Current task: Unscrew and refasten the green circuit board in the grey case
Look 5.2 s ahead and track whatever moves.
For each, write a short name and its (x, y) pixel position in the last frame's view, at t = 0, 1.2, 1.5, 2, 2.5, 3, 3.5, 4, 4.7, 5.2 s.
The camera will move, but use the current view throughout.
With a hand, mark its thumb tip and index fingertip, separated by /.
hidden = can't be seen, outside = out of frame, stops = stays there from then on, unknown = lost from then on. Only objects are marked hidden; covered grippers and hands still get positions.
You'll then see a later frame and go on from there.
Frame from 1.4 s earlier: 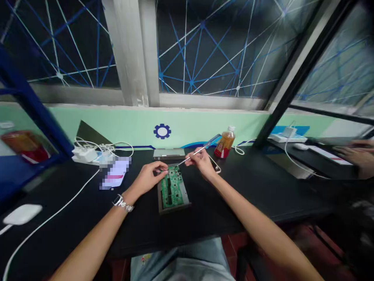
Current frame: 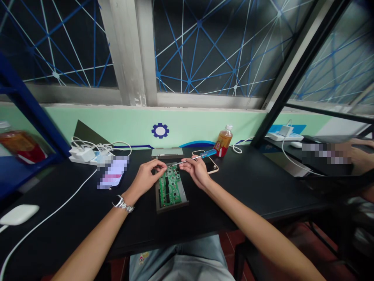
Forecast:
blue-handled screwdriver: (197, 158) (197, 158) (201, 155) (199, 152) (163, 128) (164, 136) (164, 139) stops
left hand: (165, 169)/(167, 170) (156, 163)/(159, 162) (140, 172)/(142, 173) (155, 170)/(163, 163) (162, 164)/(166, 157) (166, 159)/(168, 158) (166, 161)/(167, 162) (167, 161)/(167, 160) (165, 172)/(167, 164) (168, 160)/(170, 154)
right hand: (186, 160)/(195, 158) (190, 154)/(191, 157) (189, 154)/(194, 157) (190, 153)/(193, 156) (158, 136)/(161, 138) (159, 144)/(162, 145) (160, 148)/(162, 149) (159, 139)/(169, 143) (157, 142)/(162, 143) (162, 139)/(159, 142)

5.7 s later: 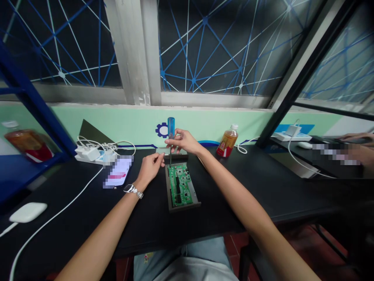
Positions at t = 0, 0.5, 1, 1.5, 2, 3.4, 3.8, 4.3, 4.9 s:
blue-handled screwdriver: (171, 140) (170, 140) (168, 140) (170, 139) (170, 140) (169, 139) (169, 140) (172, 138) (204, 152)
left hand: (164, 156)/(164, 163) (172, 160)/(174, 158) (174, 159)/(171, 160) (176, 159)/(177, 158) (173, 159)/(173, 159) (171, 160)/(172, 159) (174, 159)/(174, 161) (169, 160)/(170, 159) (172, 172)/(173, 169)
right hand: (166, 142)/(175, 139) (167, 143)/(166, 141) (167, 147)/(169, 149) (166, 149)/(168, 147) (166, 150)/(167, 151) (168, 150)/(169, 150) (166, 153)/(165, 152) (169, 148)/(169, 150) (192, 156)/(200, 155)

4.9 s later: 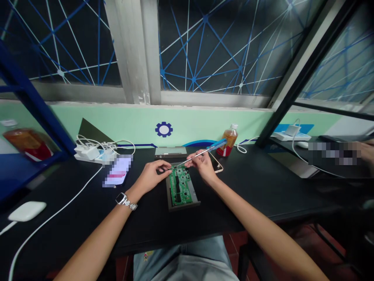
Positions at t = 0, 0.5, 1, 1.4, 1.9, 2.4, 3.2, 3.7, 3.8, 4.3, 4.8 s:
blue-handled screwdriver: (203, 151) (203, 155) (203, 156) (199, 157) (209, 151) (207, 152) (207, 150) (217, 145) (222, 143) (208, 140) (193, 141)
grey case with green circuit board: (182, 187) (182, 187) (182, 187) (182, 187) (182, 187) (182, 187) (182, 187) (192, 186) (188, 187) (181, 188) (182, 188)
left hand: (172, 171)/(172, 169) (172, 169)/(173, 169) (170, 168)/(171, 169) (169, 166)/(171, 166) (149, 168)/(149, 170) (148, 176)/(151, 169) (161, 180)/(168, 169) (190, 199)/(192, 181) (198, 190)/(198, 177) (183, 163)/(185, 161) (181, 163)/(185, 163)
right hand: (192, 155)/(200, 154) (191, 157)/(199, 156) (192, 158)/(200, 156) (190, 156)/(193, 157) (200, 149)/(203, 152) (195, 152)/(200, 154) (197, 150)/(200, 153) (207, 144)/(209, 147) (212, 142)/(213, 145) (200, 145)/(199, 146) (188, 149)/(187, 149)

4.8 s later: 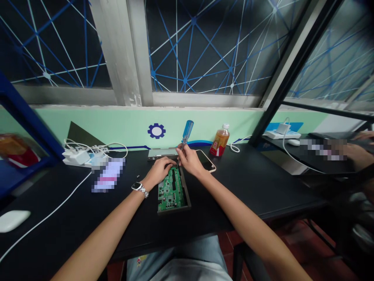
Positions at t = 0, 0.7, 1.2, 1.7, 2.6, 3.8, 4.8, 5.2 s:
blue-handled screwdriver: (183, 142) (177, 141) (177, 141) (177, 140) (173, 141) (178, 141) stops
left hand: (173, 164)/(177, 164) (178, 162)/(181, 161) (179, 162)/(181, 161) (178, 162)/(180, 161) (178, 162)/(179, 162) (178, 161)/(180, 159) (183, 161)/(182, 159) (177, 162)/(178, 159)
right hand: (178, 150)/(177, 150) (172, 151)/(173, 152) (170, 139)/(181, 146) (173, 140)/(180, 145) (168, 143)/(178, 145) (174, 144)/(176, 142) (173, 149)/(172, 150) (177, 148)/(177, 149)

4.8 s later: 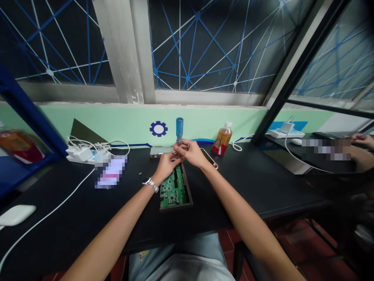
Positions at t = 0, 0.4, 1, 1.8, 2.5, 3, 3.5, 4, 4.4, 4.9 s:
blue-handled screwdriver: (179, 140) (181, 138) (180, 139) (178, 140) (179, 139) (179, 138) (191, 133) (201, 149) (202, 152) (200, 153)
left hand: (185, 159)/(184, 157) (180, 160)/(180, 157) (184, 160)/(184, 160) (183, 159)/(182, 160) (180, 160)/(181, 159) (180, 160)/(179, 159) (173, 161)/(174, 159) (172, 168)/(172, 167) (171, 166)/(172, 167) (171, 166)/(171, 164)
right hand: (175, 147)/(174, 148) (179, 146)/(180, 147) (175, 149)/(178, 151) (174, 150)/(177, 153) (175, 151)/(173, 150) (177, 150)/(175, 149) (185, 144)/(184, 147) (190, 151)/(197, 152) stops

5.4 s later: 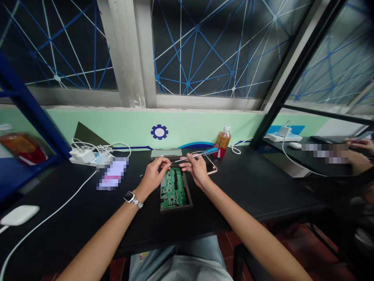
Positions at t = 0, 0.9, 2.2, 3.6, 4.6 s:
blue-handled screwdriver: (198, 155) (201, 155) (201, 150) (173, 142) (171, 142)
left hand: (169, 165)/(170, 166) (141, 175)/(142, 175) (169, 166)/(169, 168) (173, 164)/(173, 164) (169, 167)/(173, 166)
right hand: (187, 154)/(193, 156) (189, 154)/(194, 157) (191, 153)/(192, 155) (169, 153)/(168, 154) (165, 142)/(170, 147)

